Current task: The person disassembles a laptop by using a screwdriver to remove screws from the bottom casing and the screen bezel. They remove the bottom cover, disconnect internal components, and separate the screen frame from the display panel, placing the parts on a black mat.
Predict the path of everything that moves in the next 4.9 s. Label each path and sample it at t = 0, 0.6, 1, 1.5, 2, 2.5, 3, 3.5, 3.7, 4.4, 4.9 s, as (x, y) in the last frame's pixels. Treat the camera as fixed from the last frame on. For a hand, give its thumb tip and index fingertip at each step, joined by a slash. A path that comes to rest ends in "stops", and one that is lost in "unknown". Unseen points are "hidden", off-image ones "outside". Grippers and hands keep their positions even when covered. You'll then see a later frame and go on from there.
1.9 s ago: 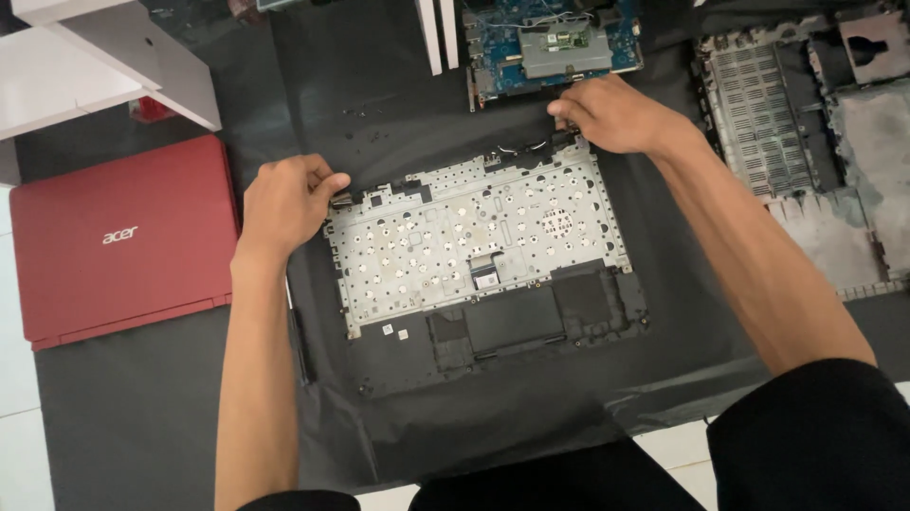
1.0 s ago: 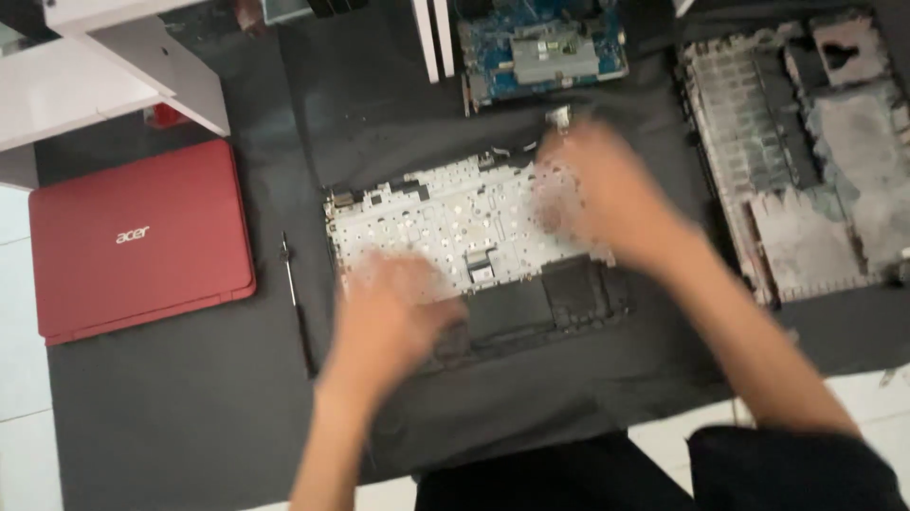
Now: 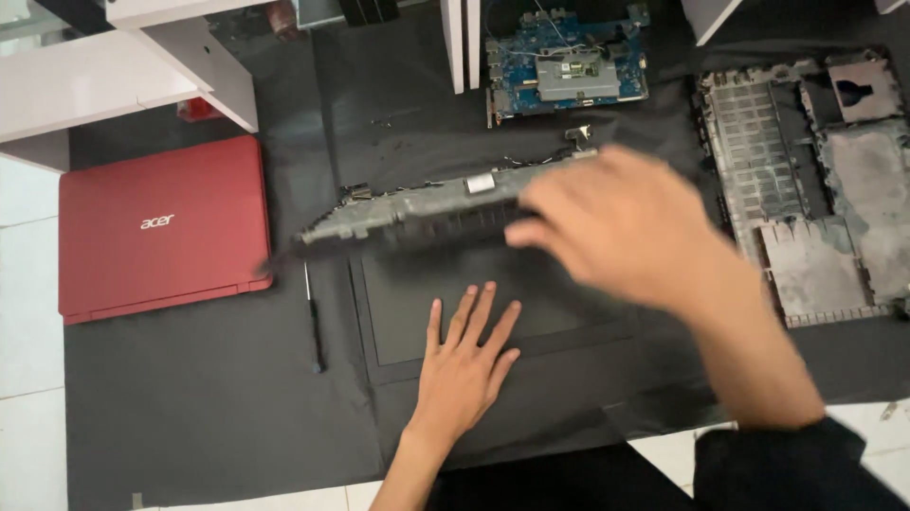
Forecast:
black laptop palmrest with silver keyboard plate: (462, 216) (458, 190) (511, 293) (515, 326) (506, 320) (507, 318) (504, 317) (510, 321) (519, 330) (667, 270) (847, 157)
laptop display panel with lid and hinges: (495, 291) (483, 279) (471, 202) (482, 220) stops
left hand: (517, 356)/(514, 304) (520, 358)/(516, 303) (496, 368)/(501, 322) (524, 494)/(532, 479) (431, 353)/(408, 317) (430, 350)/(410, 316) (428, 348)/(405, 314) (405, 356)/(370, 331) (404, 354)/(371, 330) (524, 236)/(516, 201) outside
right hand: (511, 238)/(540, 205) (518, 213)/(549, 179) (548, 406)/(564, 360) (543, 443)/(563, 418) (539, 407)/(563, 384) (576, 214)/(573, 205) (586, 172)/(588, 119) (630, 303)/(652, 253) (640, 296)/(640, 270) (839, 310)/(827, 287) outside

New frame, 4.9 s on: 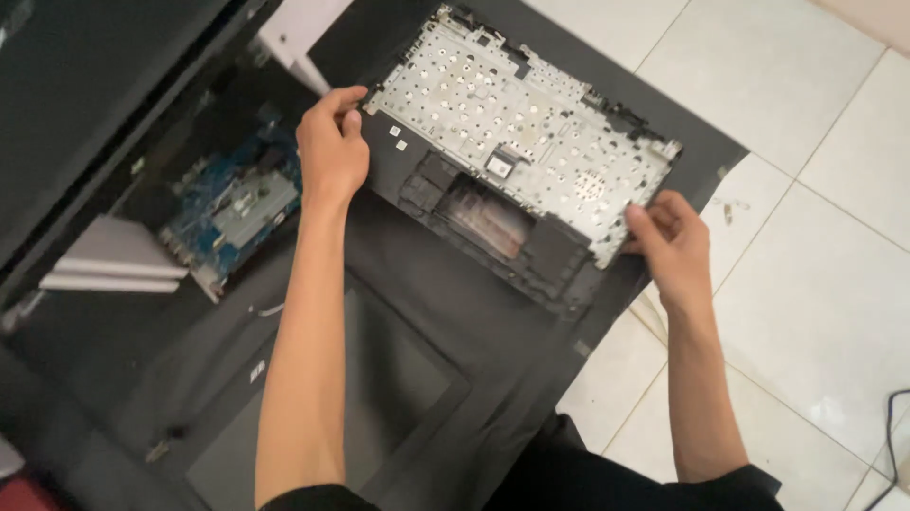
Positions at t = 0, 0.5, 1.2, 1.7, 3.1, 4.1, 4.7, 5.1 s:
black laptop palmrest with silver keyboard plate: (509, 159) (534, 157) (544, 158) (552, 149) (538, 156) stops
blue laptop motherboard: (242, 207) (242, 207) (242, 207) (242, 207) (284, 212) (306, 198) stops
left hand: (351, 114)/(358, 92) (405, 91)/(412, 78) (424, 96)/(416, 84) (429, 100)/(415, 83) (248, 267)/(218, 258) (263, 233)/(238, 234) (258, 223)/(257, 234) (251, 229)/(249, 239)
right hand: (639, 208)/(640, 203) (629, 205)/(636, 219) (635, 202)/(639, 215) (646, 199)/(648, 205) (339, 149)/(347, 115) (334, 155)/(354, 123) (333, 169)/(350, 127) (332, 173)/(347, 130)

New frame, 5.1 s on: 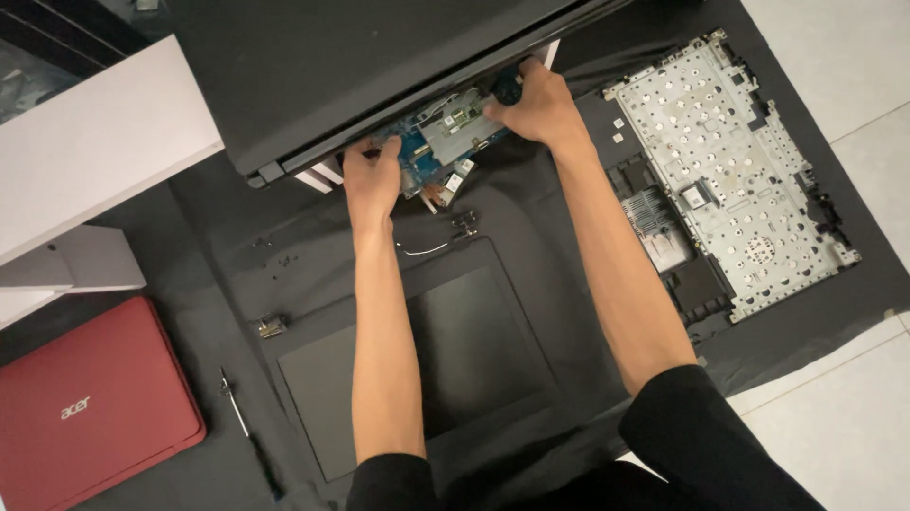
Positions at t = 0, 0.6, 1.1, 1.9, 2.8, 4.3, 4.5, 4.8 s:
laptop display panel with lid and hinges: (422, 366) (422, 366) (422, 366) (410, 388) (442, 414) (466, 471) (485, 477) (164, 502)
black Acer screen bezel: (412, 284) (412, 284) (412, 284) (384, 308) (424, 326) hidden (489, 481) (390, 495)
left hand: (392, 138)/(378, 143) (393, 144)/(375, 137) (311, 319)/(293, 299) (310, 421)/(293, 403) (311, 420)/(301, 404) (373, 494)/(372, 448) (300, 502)/(278, 476) outside
right hand: (489, 112)/(522, 71) (491, 113)/(522, 88) (505, 229)/(509, 201) (501, 253)/(501, 217) (494, 277)/(503, 256) outside unknown

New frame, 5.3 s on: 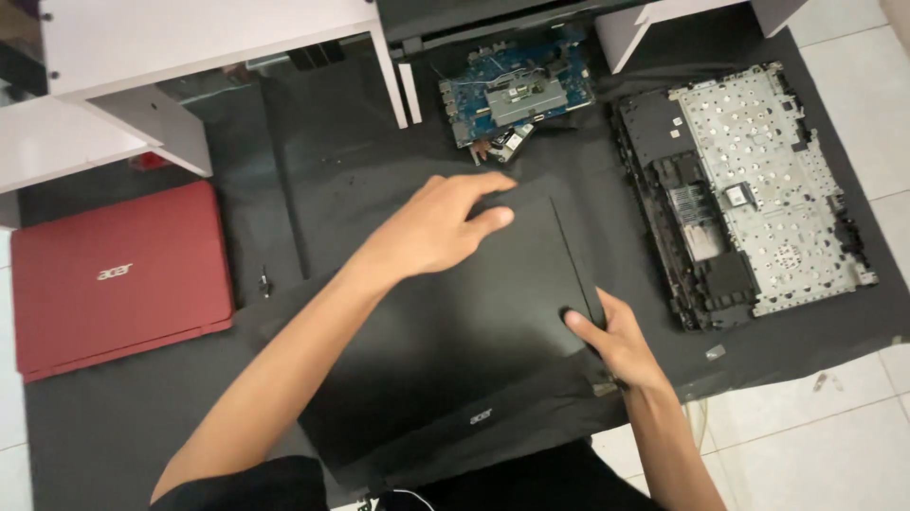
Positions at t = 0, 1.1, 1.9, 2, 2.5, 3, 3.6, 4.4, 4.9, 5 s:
laptop display panel with lid and hinges: (434, 324) (446, 278) (454, 271) (460, 269) (463, 277) stops
black Acer screen bezel: (481, 417) (468, 355) (479, 342) (478, 341) (478, 350) (479, 351) (478, 353) (485, 354) stops
left hand: (503, 216)/(508, 186) (338, 310)/(319, 302) (348, 303)/(331, 286) (348, 304)/(330, 288) (468, 372)/(454, 328) (464, 369)/(453, 334) (468, 366)/(445, 340) (450, 378)/(431, 351) (457, 375)/(438, 339) (453, 377)/(436, 348)
right hand: (565, 320)/(555, 293) (547, 273)/(589, 283) (498, 327)/(496, 271) (490, 358)/(479, 305) (498, 370)/(488, 330) (488, 369)/(488, 333) (479, 375)/(483, 334) (493, 372)/(497, 339) (468, 420)/(462, 395) (463, 404)/(453, 362)

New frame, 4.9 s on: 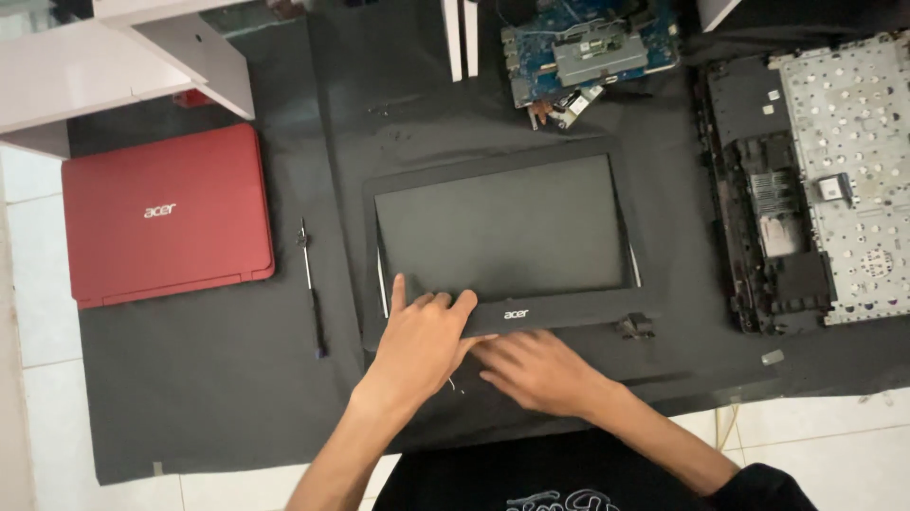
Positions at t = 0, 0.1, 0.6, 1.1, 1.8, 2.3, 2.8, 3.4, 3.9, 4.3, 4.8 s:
black Acer screen bezel: (515, 314) (513, 317) (503, 255) (526, 197) (564, 270) (454, 281) (512, 320) (729, 174) (744, 158) (750, 189) (750, 189)
left hand: (481, 336)/(464, 298) (477, 337)/(461, 307) (475, 283)/(427, 262) (506, 218)/(437, 203) (474, 272)/(472, 253) (438, 325)/(379, 274) (502, 339)/(489, 287) (744, 154)/(806, 111) (744, 135)/(800, 103) (642, 159)/(656, 124) (385, 265)/(362, 236)
right hand: (487, 381)/(483, 356) (484, 365)/(477, 323) (480, 361)/(463, 306) (478, 360)/(461, 305) (486, 358)/(472, 316) (513, 336)/(499, 300) (695, 284)/(694, 242) (867, 318)/(874, 308) (869, 300)/(867, 300) (819, 286)/(833, 294) (613, 253)/(648, 207)

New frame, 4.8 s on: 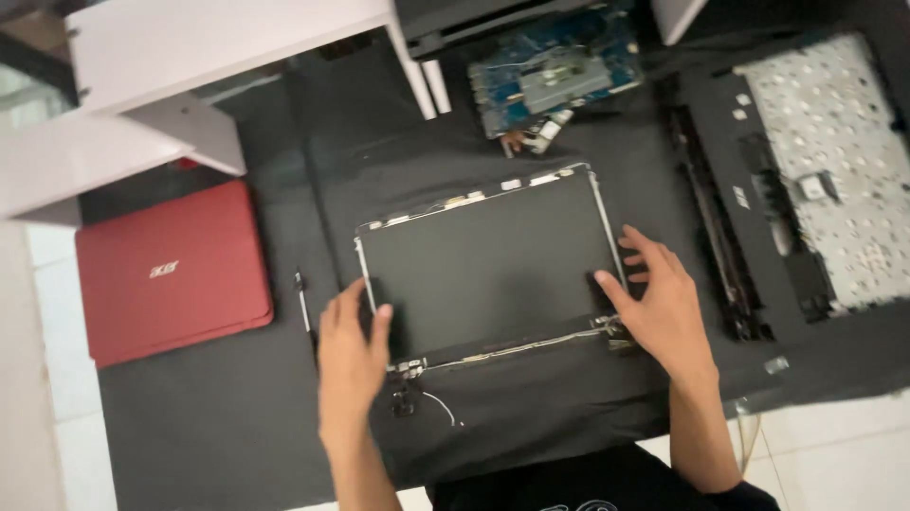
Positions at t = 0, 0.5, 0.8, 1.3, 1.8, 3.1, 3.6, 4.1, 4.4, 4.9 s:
laptop display panel with lid and hinges: (491, 267) (476, 267) (477, 265) (463, 265) stops
black-handled screwdriver: (307, 328) (307, 328) (307, 328) (293, 345) (282, 389) (351, 370) (360, 368) hidden hidden hidden
left hand: (383, 303)/(360, 277) (370, 300)/(351, 281) (348, 306)/(338, 292) (293, 369)/(286, 373) (269, 406)/(258, 404) (335, 405)/(349, 380) (358, 371)/(347, 378) (344, 409)/(358, 376) (348, 386)/(344, 374) (342, 410)/(352, 380)
right hand: (603, 273)/(631, 225) (597, 262)/(613, 222) (605, 247)/(615, 218) (451, 361)/(438, 332) (406, 370)/(405, 359) stops

